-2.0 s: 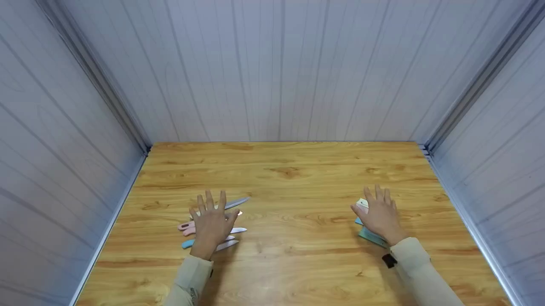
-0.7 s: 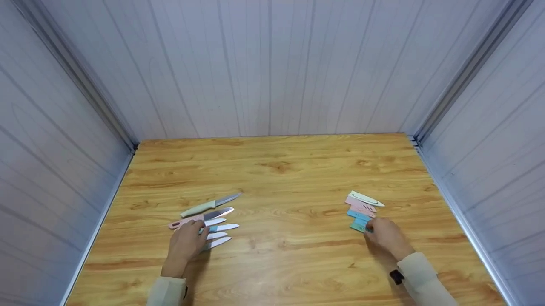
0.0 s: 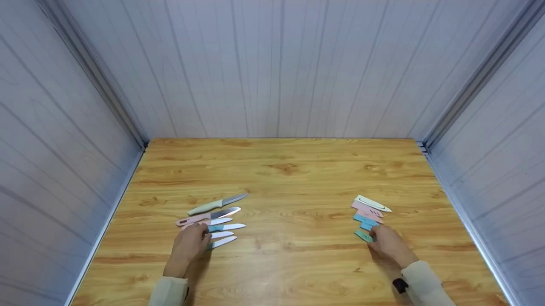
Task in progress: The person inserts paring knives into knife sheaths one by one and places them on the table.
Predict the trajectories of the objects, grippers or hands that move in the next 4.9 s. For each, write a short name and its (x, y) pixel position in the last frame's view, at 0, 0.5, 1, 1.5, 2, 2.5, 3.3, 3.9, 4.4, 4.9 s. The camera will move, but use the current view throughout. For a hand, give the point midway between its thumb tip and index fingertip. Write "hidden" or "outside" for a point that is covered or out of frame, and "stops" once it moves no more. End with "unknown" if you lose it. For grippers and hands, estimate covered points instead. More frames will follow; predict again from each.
green-handled paring knife: (212, 246) (213, 245) (212, 245) (216, 243) (239, 224) (259, 219) (278, 222) (279, 225) (281, 226) (284, 226)
green knife sheath: (369, 239) (369, 227) (367, 223) (360, 218) (348, 212) (340, 209) (323, 216) (319, 219) stops
left hand: (207, 234) (208, 243) (205, 248) (213, 242) (237, 225) (260, 220) (278, 224) (280, 226) stops
right hand: (366, 240) (367, 228) (366, 217) (357, 215) (340, 212) (333, 209) (318, 215) (313, 218) (309, 221) (307, 221)

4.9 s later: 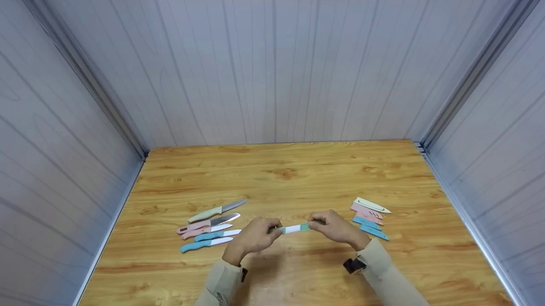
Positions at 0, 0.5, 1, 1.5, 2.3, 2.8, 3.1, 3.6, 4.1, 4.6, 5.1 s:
green-handled paring knife: (282, 230) (286, 231) (286, 230) (288, 230) (288, 231) (287, 229) (281, 227) (266, 214) (267, 200) (272, 197) (273, 198)
green knife sheath: (314, 225) (312, 228) (309, 228) (307, 228) (305, 229) (304, 227) (299, 222) (278, 205) (273, 190) (277, 187) (279, 188)
left hand: (281, 231) (284, 232) (285, 231) (286, 231) (289, 233) (287, 232) (279, 230) (265, 215) (266, 200) (270, 197) (270, 201)
right hand: (306, 225) (304, 228) (301, 228) (300, 228) (299, 228) (300, 225) (311, 220) (323, 223) (324, 229) (326, 229) (335, 231)

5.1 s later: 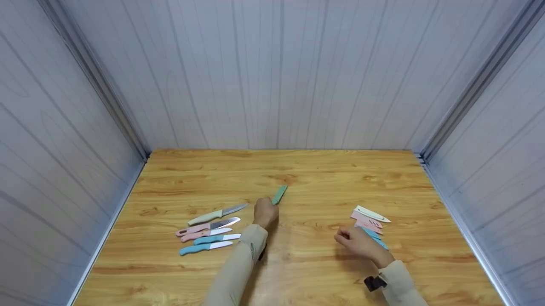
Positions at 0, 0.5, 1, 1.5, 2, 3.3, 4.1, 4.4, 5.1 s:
blue-handled paring knife: (206, 247) (206, 247) (206, 247) (206, 247) (206, 247) (207, 246) (210, 250) (211, 251) (219, 242)
left hand: (270, 207) (270, 204) (271, 203) (258, 209) (225, 230) (205, 246) (208, 250) (210, 252) (219, 242)
right hand: (335, 238) (337, 240) (340, 239) (351, 238) (363, 237) (375, 241) (372, 243) (370, 245) (367, 243)

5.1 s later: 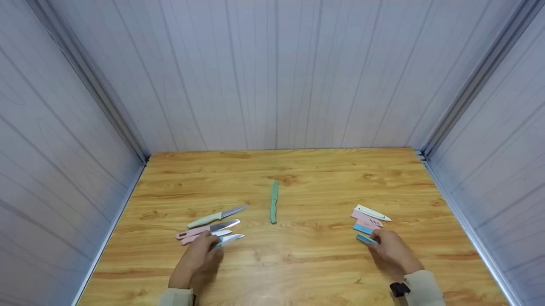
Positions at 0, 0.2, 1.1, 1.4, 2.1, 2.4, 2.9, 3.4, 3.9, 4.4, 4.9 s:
blue-handled paring knife: (218, 245) (227, 239) (262, 221) (273, 225) (281, 231) (282, 232) (282, 232) (284, 231) (287, 231) (290, 231) (291, 232)
blue knife sheath: (370, 241) (367, 233) (350, 221) (342, 221) (326, 224) (324, 225) (320, 225) (319, 227) (317, 228) (314, 228) (312, 229)
left hand: (219, 244) (227, 239) (263, 223) (273, 226) (282, 231) (283, 232) (283, 233) (286, 233) (288, 233) (292, 235) (294, 235)
right hand: (367, 242) (366, 235) (345, 218) (336, 220) (319, 226) (317, 227) (313, 227) (310, 227) (308, 229) (305, 229) (303, 230)

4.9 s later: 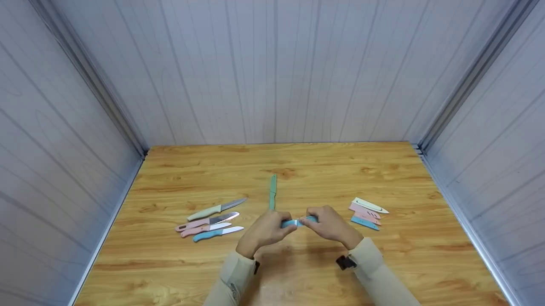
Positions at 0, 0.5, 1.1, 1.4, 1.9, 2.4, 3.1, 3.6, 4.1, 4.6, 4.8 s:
blue-handled paring knife: (290, 224) (291, 225) (289, 231) (289, 237) (285, 232) (279, 213) (289, 200) (288, 196) stops
blue knife sheath: (311, 220) (309, 221) (308, 225) (306, 230) (300, 224) (290, 203) (292, 189) (290, 185) (287, 185) stops
left hand: (293, 226) (292, 228) (292, 233) (290, 239) (281, 232) (277, 215) (290, 201) (290, 197) (289, 200) (283, 193) (285, 203)
right hand: (302, 221) (301, 222) (303, 226) (302, 230) (312, 223) (327, 228) (341, 228) (344, 229) (346, 230) (349, 231) (351, 231)

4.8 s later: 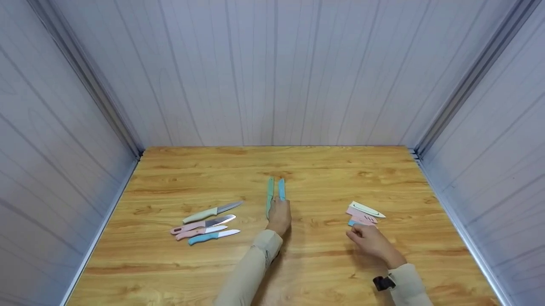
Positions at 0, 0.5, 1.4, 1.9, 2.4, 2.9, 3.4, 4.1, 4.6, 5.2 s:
blue-handled paring knife: (215, 235) (215, 235) (215, 235) (215, 234) (218, 245) (222, 240) (228, 235) (251, 227) (272, 228) (287, 227)
blue knife sheath: (355, 224) (355, 224) (355, 224) (360, 225) (360, 226) (360, 229) (360, 230) (349, 218) (340, 216) (327, 218)
left hand: (282, 206) (285, 205) (215, 230) (211, 236) (213, 246) (220, 240) (226, 237) (251, 230) (272, 231) (287, 230)
right hand: (348, 235) (354, 233) (364, 227) (363, 229) (362, 230) (361, 230) (360, 233) (348, 219) (335, 217) (323, 218)

